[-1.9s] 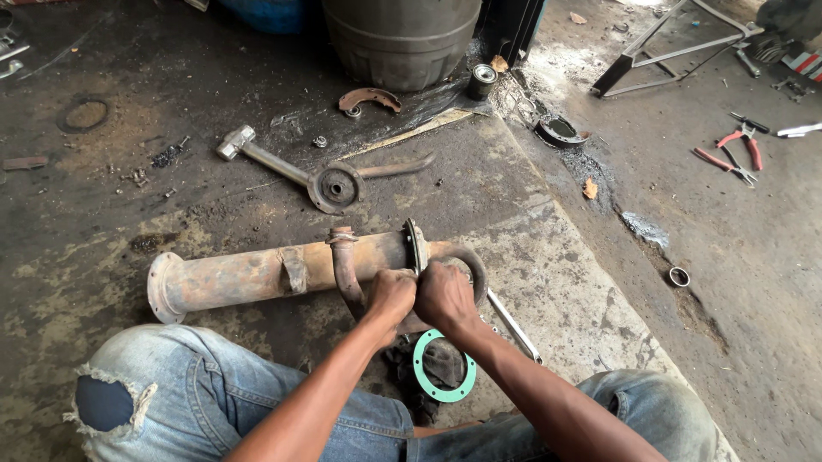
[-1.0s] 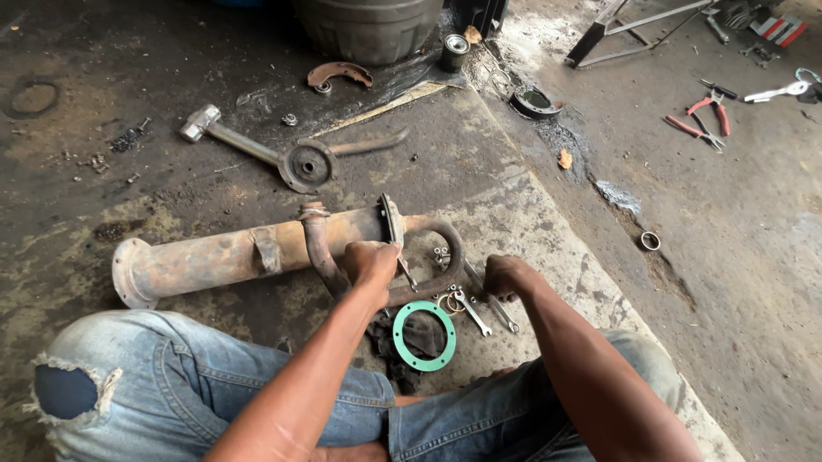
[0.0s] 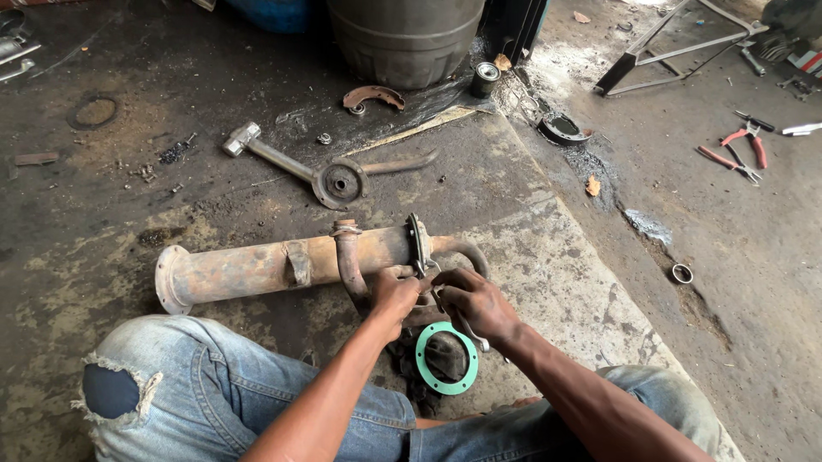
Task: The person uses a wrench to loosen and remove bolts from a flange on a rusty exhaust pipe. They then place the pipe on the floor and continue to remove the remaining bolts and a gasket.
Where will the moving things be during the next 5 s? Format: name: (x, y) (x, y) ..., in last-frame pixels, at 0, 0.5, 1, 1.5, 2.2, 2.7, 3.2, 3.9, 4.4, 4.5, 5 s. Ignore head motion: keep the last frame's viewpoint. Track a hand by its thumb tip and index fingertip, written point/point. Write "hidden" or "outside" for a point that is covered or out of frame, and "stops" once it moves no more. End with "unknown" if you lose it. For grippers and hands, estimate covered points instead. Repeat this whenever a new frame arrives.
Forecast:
long offset ring wrench: (460, 314) (454, 309) (465, 247) (458, 253) (454, 299) (444, 298) (447, 300) (445, 307) (446, 308) (441, 303) (452, 283)
short silver wrench: (433, 293) (435, 297) (430, 296) (431, 298) (434, 298) (437, 301) (438, 304) hidden hidden hidden (413, 293)
left hand: (426, 282)/(424, 287) (420, 283)/(422, 293) (428, 288)/(424, 291) (429, 282)/(428, 294) (434, 281)/(433, 293) (438, 288)/(436, 297) (439, 289)/(435, 301) (433, 292)/(430, 295) (431, 292)/(422, 294) (437, 290)/(429, 298) (416, 299)/(417, 302)
right hand: (449, 300)/(452, 304) (450, 289)/(451, 300) (451, 229)/(446, 249) (458, 260)/(452, 258) (468, 301)/(448, 308) (441, 334)/(451, 292) (437, 344)/(446, 305) (437, 345)/(437, 307) (444, 343)/(439, 318) (441, 340)/(432, 321) (453, 280)/(444, 291)

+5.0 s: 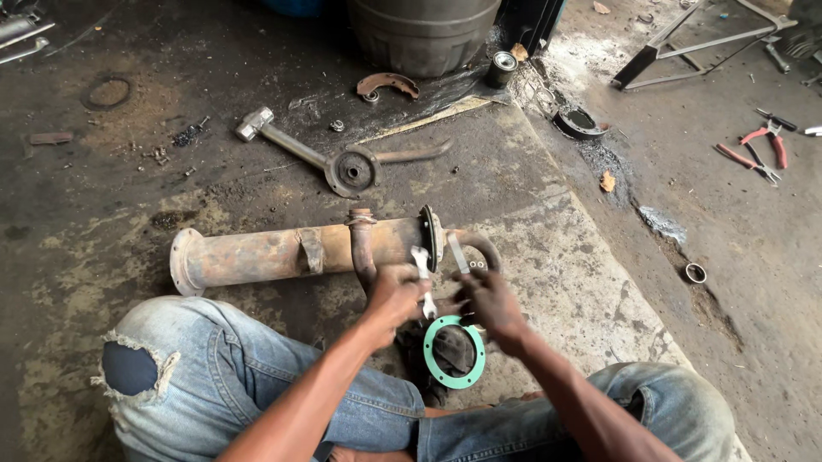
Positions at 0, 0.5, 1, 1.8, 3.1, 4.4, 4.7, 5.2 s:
long offset ring wrench: (465, 272) (442, 332) (432, 326) (434, 311) (441, 347) (416, 296) (428, 310) (428, 304)
short silver wrench: (424, 282) (451, 277) (478, 272) (453, 271) hidden hidden hidden hidden
left hand: (427, 288)/(427, 291) (423, 274)/(424, 282) (421, 277)/(423, 273) (420, 260)/(428, 264) (441, 276)/(435, 279) (416, 254)/(429, 261) (419, 258)/(428, 274) (420, 257)/(421, 262)
right hand: (465, 270)/(455, 281) (433, 297)/(431, 313) (487, 258)/(479, 267) (450, 270)/(448, 269) (428, 266)/(447, 283) (445, 264)/(437, 278) (442, 261)/(439, 278) (435, 257)/(434, 271)

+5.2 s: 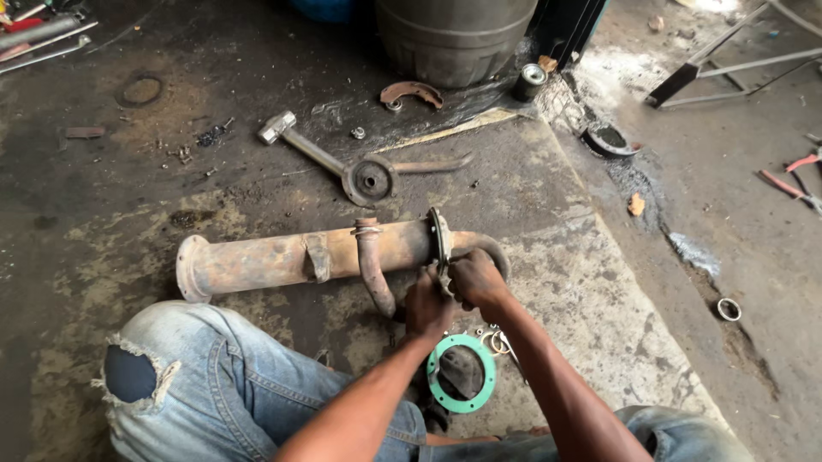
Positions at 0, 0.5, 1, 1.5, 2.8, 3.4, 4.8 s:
rusty exhaust pipe with curved tube: (338, 254) (338, 251) (340, 256) (337, 254) (341, 254) (340, 254) (334, 279)
long offset ring wrench: (441, 323) (428, 310) (435, 304) (438, 319) (426, 283) (445, 302) (457, 327)
left hand: (435, 274)/(436, 279) (427, 259)/(441, 269) (431, 256)/(441, 268) (436, 261)/(445, 283) (426, 251)/(441, 261) (432, 255)/(444, 268) (432, 263)/(434, 275)
right hand: (451, 275)/(449, 290) (457, 268)/(453, 282) (457, 268)/(449, 283) (454, 270)/(449, 285) (458, 274)/(449, 280) (454, 268)/(450, 282) (451, 269)/(451, 274)

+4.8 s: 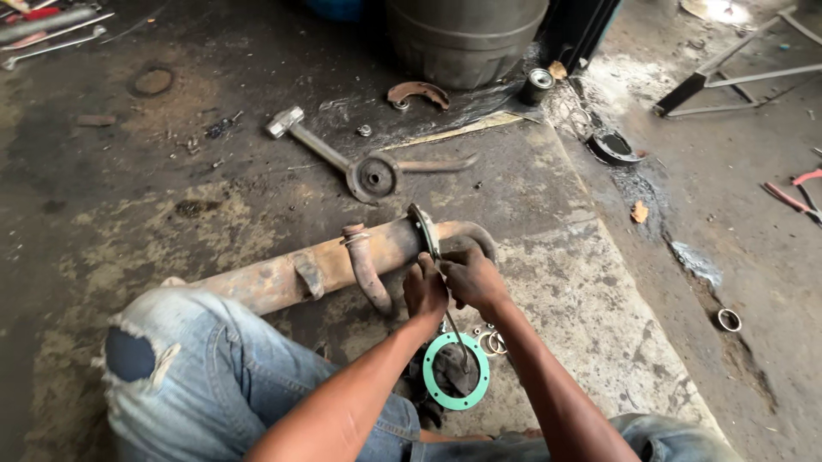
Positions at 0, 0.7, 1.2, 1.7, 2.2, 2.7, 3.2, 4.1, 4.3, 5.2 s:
rusty exhaust pipe with curved tube: (330, 267) (329, 260) (330, 260) (329, 261) (326, 263) (362, 263) (354, 257) (352, 264) (356, 261) (347, 271)
long offset ring wrench: (451, 321) (435, 284) (443, 290) (454, 310) (446, 293) (445, 290) (434, 278) (432, 270) stops
short silver wrench: hidden (449, 254) (446, 253) (450, 260) (453, 266) (458, 264) (461, 257) hidden hidden (447, 272)
left hand: (429, 256)/(431, 268) (418, 256)/(432, 262) (428, 253)/(441, 267) (427, 265)/(438, 267) (426, 262)/(436, 267) (437, 268)/(461, 246) (444, 263)/(451, 261) (448, 262)/(458, 259) (456, 259)/(455, 264) (443, 258)/(436, 258)
right hand: (446, 262)/(447, 267) (457, 265)/(452, 252) (446, 260)/(438, 253) (449, 250)/(441, 247) (445, 301)/(435, 311) (446, 299)/(452, 314) (431, 279)/(439, 308) (429, 274)/(447, 305) (431, 272)/(445, 303) (429, 276)/(449, 311)

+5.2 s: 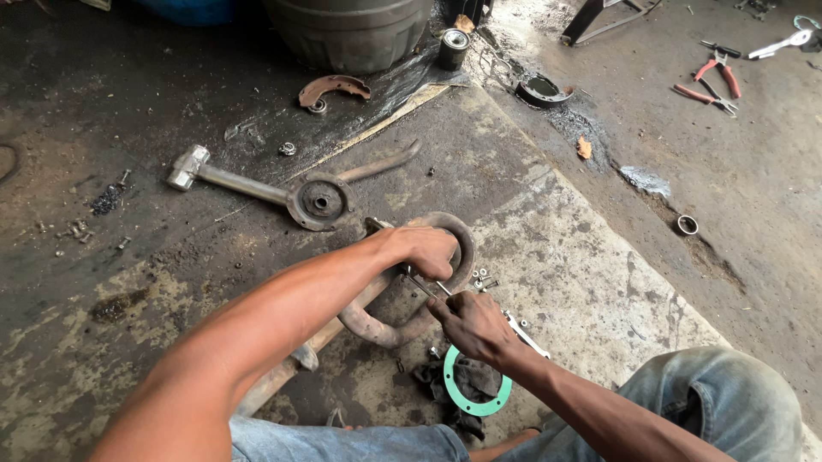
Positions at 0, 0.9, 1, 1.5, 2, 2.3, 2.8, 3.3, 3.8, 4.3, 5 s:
rusty exhaust pipe with curved tube: (334, 323) (344, 319) (347, 318) (351, 322) (348, 314) (348, 317) (349, 318) stops
long offset ring wrench: (430, 294) (439, 295) (439, 290) (422, 271) (428, 279) (432, 296) (428, 305) (430, 286) (431, 284) (431, 295) (437, 286)
right hand: (428, 300)/(463, 330) (437, 316)/(456, 333) (436, 307)/(456, 328) (446, 277)/(449, 283) (441, 287)/(452, 302) (437, 306)/(453, 321) (434, 323)/(443, 321) (443, 289)/(457, 308) (433, 294)/(451, 310) (433, 303)/(453, 326) (437, 301)/(458, 324)

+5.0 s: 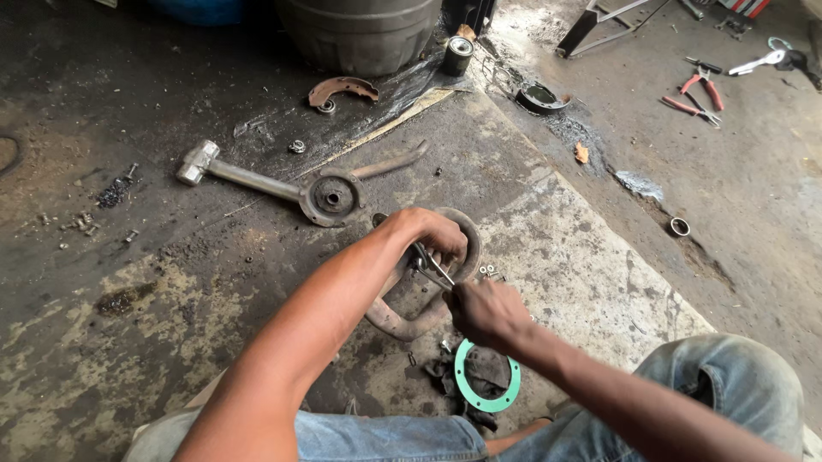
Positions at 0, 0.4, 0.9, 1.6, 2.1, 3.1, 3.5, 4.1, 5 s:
rusty exhaust pipe with curved tube: (366, 311) (365, 316) (364, 312) (351, 321) (358, 314) (339, 296) (340, 296) (344, 296) (344, 304)
long offset ring wrench: (448, 280) (427, 264) (445, 278) (429, 301) (446, 287) (431, 264) (436, 265) (432, 269) (448, 250)
short silver wrench: hidden hidden hidden (436, 286) (440, 274) (424, 255) (426, 256) (427, 253) (439, 236)
left hand: (452, 258)/(448, 269) (444, 260)/(441, 270) (444, 255)/(441, 264) (434, 260)/(429, 264) (428, 262)/(430, 262) (405, 244)/(430, 248) (406, 243)/(425, 243) (404, 242)/(419, 234) (406, 269)/(344, 207)
right hand: (448, 295)/(469, 316) (450, 278)/(456, 291) (446, 287)/(464, 309) (436, 304)/(443, 307) (451, 295)/(469, 318) (436, 269)/(442, 286) (432, 283)/(431, 287) (445, 286)/(444, 278) (457, 262)/(451, 256)

